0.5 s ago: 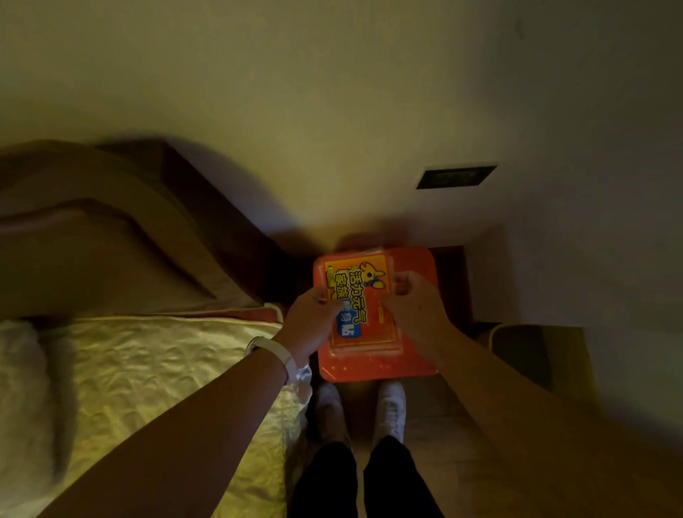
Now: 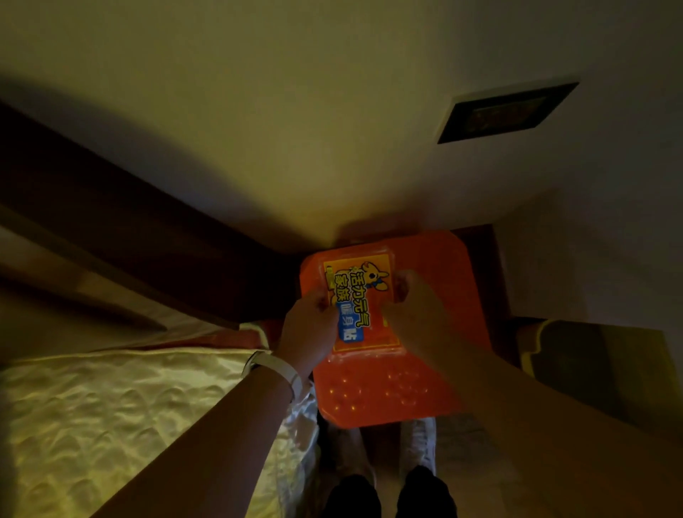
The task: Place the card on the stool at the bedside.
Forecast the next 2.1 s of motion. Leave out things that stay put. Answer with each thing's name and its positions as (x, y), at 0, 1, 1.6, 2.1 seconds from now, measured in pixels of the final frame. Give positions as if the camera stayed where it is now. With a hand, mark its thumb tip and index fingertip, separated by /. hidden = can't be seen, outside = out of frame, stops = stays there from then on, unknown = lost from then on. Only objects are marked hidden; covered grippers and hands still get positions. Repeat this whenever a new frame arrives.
left hand: (340, 303)/(349, 310) (360, 361)/(322, 303) (356, 360)/(322, 305) (351, 294)/(333, 250)
right hand: (372, 293)/(383, 281) (372, 350)/(397, 297) (376, 351)/(389, 298) (364, 278)/(374, 253)

